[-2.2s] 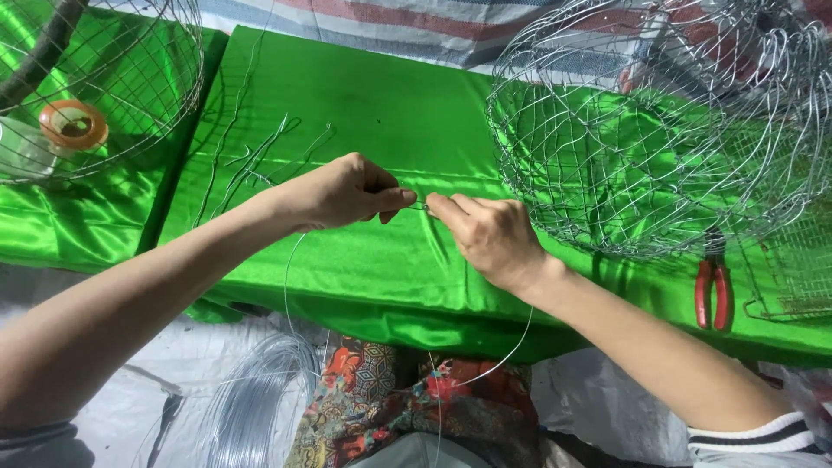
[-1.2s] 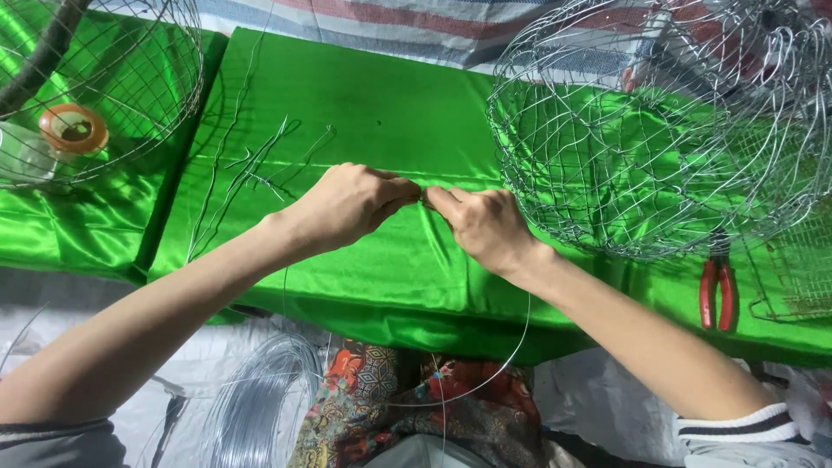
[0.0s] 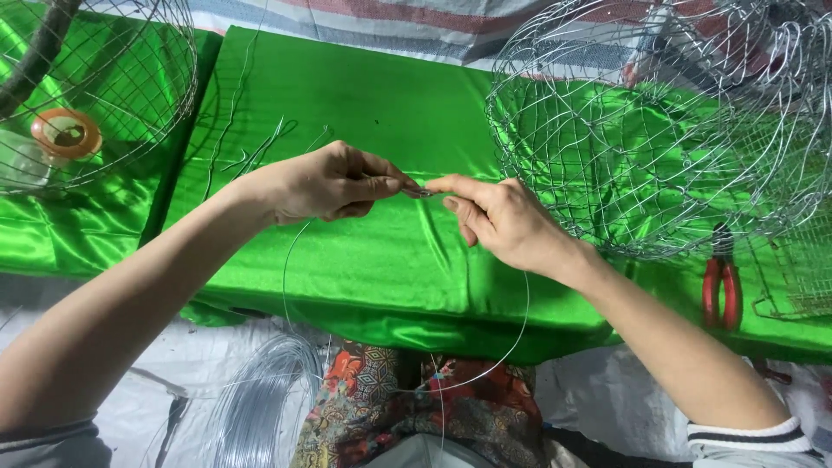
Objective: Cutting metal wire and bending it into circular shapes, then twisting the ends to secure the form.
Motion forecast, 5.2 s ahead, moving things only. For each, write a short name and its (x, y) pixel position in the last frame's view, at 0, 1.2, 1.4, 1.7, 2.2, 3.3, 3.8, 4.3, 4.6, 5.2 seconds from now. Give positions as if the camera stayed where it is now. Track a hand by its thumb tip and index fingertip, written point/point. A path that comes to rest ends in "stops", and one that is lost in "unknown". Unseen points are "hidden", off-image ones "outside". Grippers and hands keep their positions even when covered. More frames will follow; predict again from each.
silver wire loop: (406, 292) (413, 313) (402, 305) (415, 303) (426, 275) (430, 257) (351, 185) (335, 57) (363, 111) (359, 162)
red-handled cutting pliers: (722, 277) (722, 277) (722, 277) (722, 277) (722, 277) (722, 277) (722, 277) (724, 278) (712, 271) (735, 267)
left hand: (398, 182)/(408, 196) (396, 211)/(399, 228) (394, 205)/(400, 224) (403, 210)/(412, 226) (408, 208)/(398, 238) (412, 247)/(404, 267) (338, 210)/(356, 216) (314, 78)/(325, 89) (396, 207)/(400, 197) (405, 232)/(403, 223)
right hand: (450, 199)/(426, 193) (432, 224)/(436, 226) (431, 221)/(429, 223) (452, 221)/(433, 230) (455, 204)/(430, 195) (438, 243)/(437, 243) (565, 309)/(550, 289) (716, 296)/(733, 308) (696, 283)/(724, 288) (729, 271)/(736, 306)

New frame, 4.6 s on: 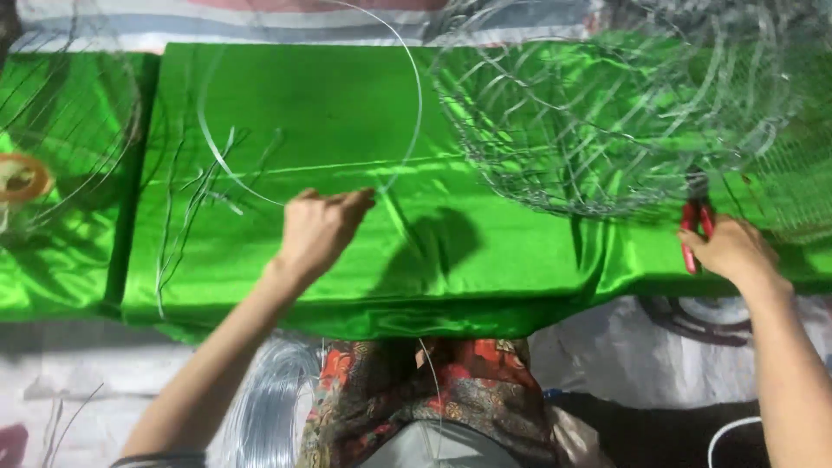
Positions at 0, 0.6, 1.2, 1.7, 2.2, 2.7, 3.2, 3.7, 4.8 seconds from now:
silver wire loop: (312, 104) (323, 157) (314, 155) (293, 147) (263, 146) (249, 147) (279, 164) (276, 160) (221, 125)
red-handled cutting pliers: (697, 221) (720, 213) (567, 302) (379, 255) (336, 190) (354, 203) (355, 217) (357, 209) (491, 238)
left hand: (362, 198)/(365, 187) (379, 221)/(376, 213) (368, 223)/(368, 217) (313, 185)/(316, 185) (262, 139)/(264, 172) (261, 155)/(272, 149) (271, 179)/(283, 166) (274, 168)/(285, 156) (184, 152)/(219, 139)
right hand: (681, 235)/(710, 236) (713, 218)/(725, 253) (586, 312)/(536, 306) (360, 274)/(377, 290) (338, 218)/(361, 237) (358, 222)/(370, 230) (367, 244)/(390, 253) (373, 233)/(391, 233) (479, 255)/(481, 238)

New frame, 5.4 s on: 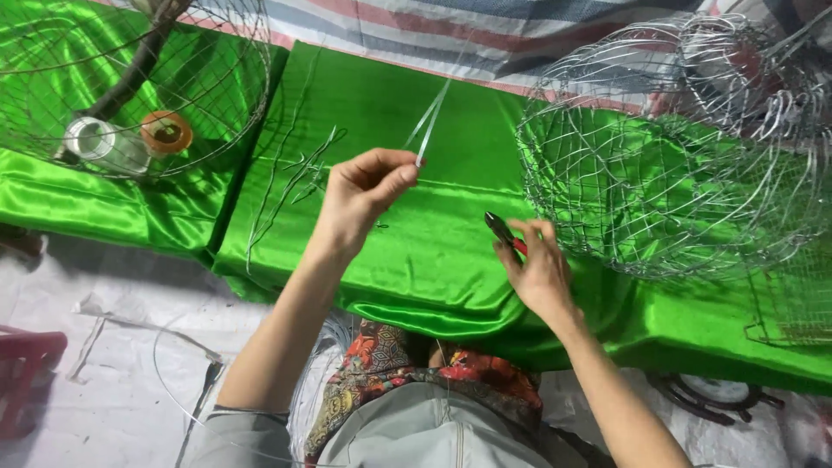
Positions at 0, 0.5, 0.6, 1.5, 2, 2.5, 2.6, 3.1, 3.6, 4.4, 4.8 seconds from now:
silver wire loop: (422, 124) (397, 115) (400, 116) (440, 149) (445, 186) (436, 169) (435, 169) (433, 176) (441, 203) (444, 233) (446, 237)
red-handled cutting pliers: (512, 242) (515, 246) (515, 247) (523, 260) stops
left hand: (420, 175)/(419, 161) (447, 217)/(451, 198) (444, 217)/(452, 205) (439, 219)/(449, 218) (426, 193)/(434, 211) (409, 159)/(415, 182) (408, 160)/(414, 181) (426, 174)/(424, 195) (404, 153)/(409, 174) (420, 171)/(421, 194) (414, 177)/(428, 189)
right hand: (500, 245)/(511, 224) (474, 179)/(459, 174) (474, 181)/(459, 176) (475, 174)/(460, 175) (491, 160)/(477, 151) (485, 144)/(471, 137) (485, 144)/(471, 136) (478, 152)/(462, 147) (451, 163)/(445, 126) (446, 171)/(438, 161) (452, 167)/(440, 158)

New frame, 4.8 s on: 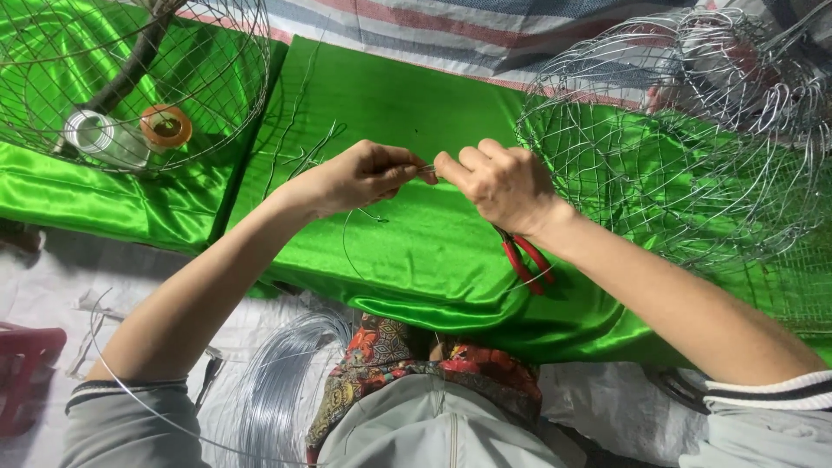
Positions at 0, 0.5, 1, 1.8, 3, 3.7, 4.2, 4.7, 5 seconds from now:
silver wire loop: (445, 231) (437, 233) (434, 240) (415, 278) (432, 156) (437, 174) (420, 89) (405, 116) (415, 134)
red-handled cutting pliers: (523, 255) (523, 255) (523, 255) (523, 255) (523, 255) (523, 255) (503, 237) (514, 237) (491, 239)
left hand: (412, 171)/(427, 183) (416, 186)/(427, 193) (425, 199)/(425, 187) (414, 205)/(413, 209) (343, 99)/(350, 112) (364, 113)/(372, 125) (351, 96)/(358, 107) (358, 112)/(366, 116) (406, 160)/(406, 160)
right hand: (450, 163)/(438, 153) (454, 180)/(445, 175) (448, 184)/(433, 187) (456, 199)/(440, 223) (522, 212)/(510, 195) (527, 261)/(537, 252) (508, 261)/(532, 235) (515, 265)/(524, 259) (488, 261)/(482, 260)

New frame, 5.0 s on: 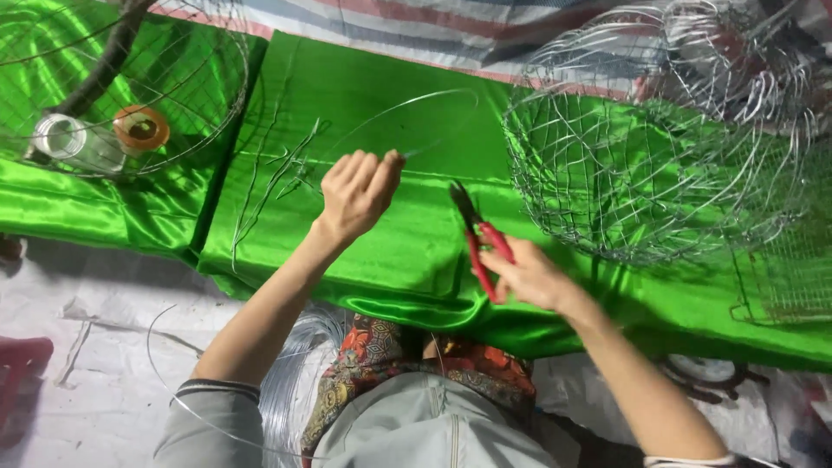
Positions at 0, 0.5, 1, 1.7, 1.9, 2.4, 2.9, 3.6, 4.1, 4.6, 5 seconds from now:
silver wire loop: (403, 130) (413, 142) (413, 140) (413, 146) (414, 147) (423, 150) (420, 156) (425, 182) (426, 163) (420, 114) (413, 133)
red-handled cutting pliers: (478, 238) (455, 217) (440, 214) (431, 212) (432, 212) (437, 209) (439, 205) (448, 200) (454, 204) (458, 198) (454, 196)
left hand: (394, 157)/(394, 157) (406, 172)/(403, 172) (402, 170)/(404, 171) (397, 169)/(402, 166) (398, 170)/(404, 165) (397, 155)/(406, 158) (397, 142)/(407, 150) (400, 146)/(405, 147) (406, 143)/(409, 146) (403, 148)/(398, 155) (392, 142)/(401, 147)
right hand: (481, 257)/(475, 255) (437, 247)/(449, 227) (430, 241)/(439, 222) (422, 239)/(433, 212) (424, 238)/(435, 210) (428, 229)/(436, 195) (427, 227)/(437, 202) (434, 223)/(437, 203) (435, 228)/(436, 208) (438, 219)/(444, 198) (436, 216)/(444, 198)

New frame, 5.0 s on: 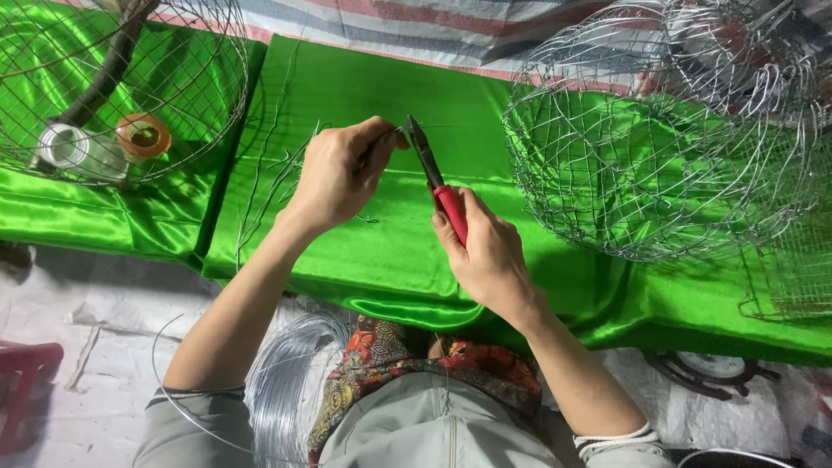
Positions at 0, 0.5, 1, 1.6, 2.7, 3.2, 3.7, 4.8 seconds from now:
silver wire loop: (410, 133) (417, 138) (432, 127) (437, 128) (399, 108) (395, 110) (401, 113) (407, 111)
red-handled cutting pliers: (441, 189) (444, 184) (450, 180) (449, 186) (448, 200) (446, 204) (448, 205) (438, 199)
left hand: (389, 142)/(398, 147) (390, 144)/(406, 149) (396, 129)/(419, 146) (402, 136)/(418, 154) (402, 146)/(402, 147) (397, 155)/(400, 148) (395, 154)/(398, 157) (394, 144)/(389, 155)
right hand: (434, 215)/(442, 197) (444, 206)/(447, 189) (450, 197)/(449, 189) (449, 202)/(448, 192) (448, 223)/(453, 205) (443, 228)/(457, 206) (449, 223)/(460, 197) (446, 231)/(443, 204)

